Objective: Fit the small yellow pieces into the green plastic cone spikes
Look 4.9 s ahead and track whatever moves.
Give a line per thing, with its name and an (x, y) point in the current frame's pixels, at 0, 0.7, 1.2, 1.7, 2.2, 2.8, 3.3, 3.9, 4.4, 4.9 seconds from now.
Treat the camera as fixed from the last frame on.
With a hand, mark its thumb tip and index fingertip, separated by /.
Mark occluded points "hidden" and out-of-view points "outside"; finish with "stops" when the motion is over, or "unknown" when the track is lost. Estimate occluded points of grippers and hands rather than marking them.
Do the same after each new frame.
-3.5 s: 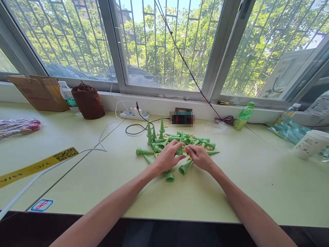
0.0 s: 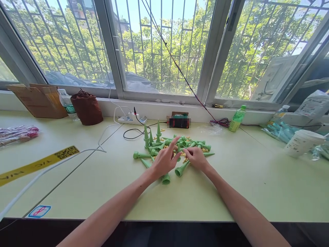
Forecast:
green plastic cone spike: (175, 152) (157, 138) (138, 141) (140, 144) stops
green plastic cone spike: hidden (162, 155) (162, 155) (162, 155) (162, 155) (162, 155) (162, 155) (162, 156) (162, 154) (170, 149)
left hand: (180, 153)/(181, 137) (158, 139)/(157, 140) (140, 139)/(139, 140) (144, 144)/(141, 145) (145, 141)/(140, 144) (168, 142)/(169, 143) (159, 149)/(161, 151) (159, 155)/(162, 155) (162, 155)/(163, 156) (169, 151)/(168, 153)

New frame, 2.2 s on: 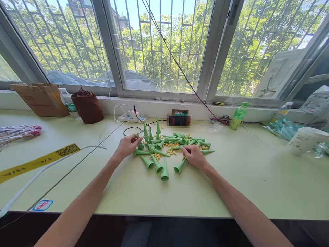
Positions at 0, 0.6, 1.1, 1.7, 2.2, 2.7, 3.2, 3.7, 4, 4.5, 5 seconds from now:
green plastic cone spike: (159, 152) (159, 152) (159, 152) (160, 153) (159, 152) (167, 146) (170, 150) (171, 150) (169, 150) (163, 141) (165, 142)
left hand: (145, 139)/(140, 142) (167, 140)/(168, 141) (159, 147)/(160, 149) (158, 153)/(161, 153) (162, 152)/(163, 153) (168, 149)/(167, 151) (173, 153)/(172, 155) (174, 157)/(172, 156) (172, 156)/(171, 155) (168, 146)/(167, 144) (169, 147)/(168, 146)
right hand: (182, 147)/(186, 157) (182, 147)/(186, 157) (183, 147)/(187, 157) (183, 147)/(188, 157) (183, 147)/(188, 158) (182, 147)/(188, 157) (182, 146)/(183, 152) (183, 144)/(184, 152) (183, 144)/(183, 151) (178, 152)/(176, 152) (176, 153)/(175, 157)

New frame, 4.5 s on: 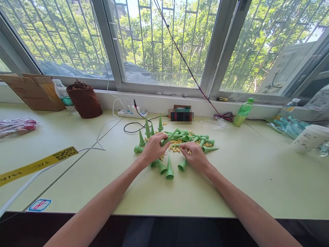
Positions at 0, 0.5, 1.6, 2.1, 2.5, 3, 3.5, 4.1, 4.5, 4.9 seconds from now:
green plastic cone spike: (169, 138) (171, 139) (172, 141) (173, 140) (171, 140) (171, 139) (171, 139) (170, 142) (175, 143) (175, 142)
small yellow plastic piece: hidden hidden (179, 154) (179, 154) (180, 154) (180, 149) (182, 143) stops
left hand: (171, 142)/(169, 141) (172, 143)/(171, 142) (173, 145)/(172, 145) (174, 145)/(172, 145) (175, 143)/(173, 147) (175, 142)/(176, 145) (174, 140)/(175, 145) (176, 143)/(171, 146) (176, 147)/(173, 145) (175, 146)/(172, 144)
right hand: (181, 149)/(178, 149) (179, 150)/(177, 153) (181, 153)/(181, 155) (182, 153)/(180, 154) (183, 152)/(181, 153) (184, 149)/(182, 150) (185, 144)/(183, 143) stops

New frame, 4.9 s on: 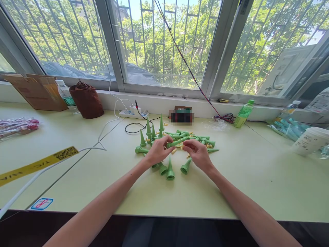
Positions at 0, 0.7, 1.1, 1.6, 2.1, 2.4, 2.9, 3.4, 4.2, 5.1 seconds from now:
green plastic cone spike: (176, 143) (174, 140) (176, 141) (176, 141) (177, 143) (177, 143) (178, 144) (177, 143) (182, 151) (183, 149)
left hand: (176, 147)/(173, 145) (178, 143)/(175, 148) (178, 145)/(177, 148) (180, 147)/(179, 149) (180, 148)/(179, 150) (180, 149)/(178, 150) (180, 150)/(180, 149) (180, 149)/(178, 149) (180, 154)/(186, 150) (179, 144)/(179, 147)
right hand: (184, 147)/(183, 145) (184, 146)/(183, 143) (184, 145)/(184, 144) (184, 146)/(184, 144) (184, 146)/(184, 146) (184, 146)/(184, 146) (184, 146)/(184, 147) (184, 146)/(182, 147) (183, 147)/(186, 156) (187, 143)/(186, 148)

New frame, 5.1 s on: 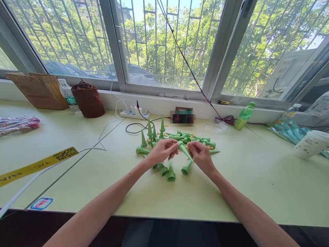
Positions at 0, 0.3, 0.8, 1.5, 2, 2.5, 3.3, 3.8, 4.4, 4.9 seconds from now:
left hand: (181, 145)/(180, 148) (181, 148)/(178, 150) (181, 149)/(179, 147) (180, 150)/(181, 147) (180, 151)/(182, 148) (180, 151)/(183, 149) (184, 155)/(184, 143) (179, 141)/(174, 157) (181, 144)/(177, 163) (183, 149)/(177, 162)

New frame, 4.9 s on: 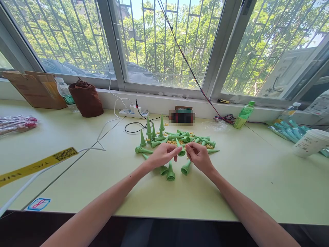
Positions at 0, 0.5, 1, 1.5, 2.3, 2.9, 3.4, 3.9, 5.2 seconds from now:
left hand: (182, 148)/(177, 161) (183, 154)/(180, 156) (179, 152)/(187, 145) (179, 151)/(186, 146) (181, 145)/(179, 144) (182, 149)/(181, 146) (181, 149)/(182, 146) (181, 150)/(183, 149) (179, 143)/(173, 159)

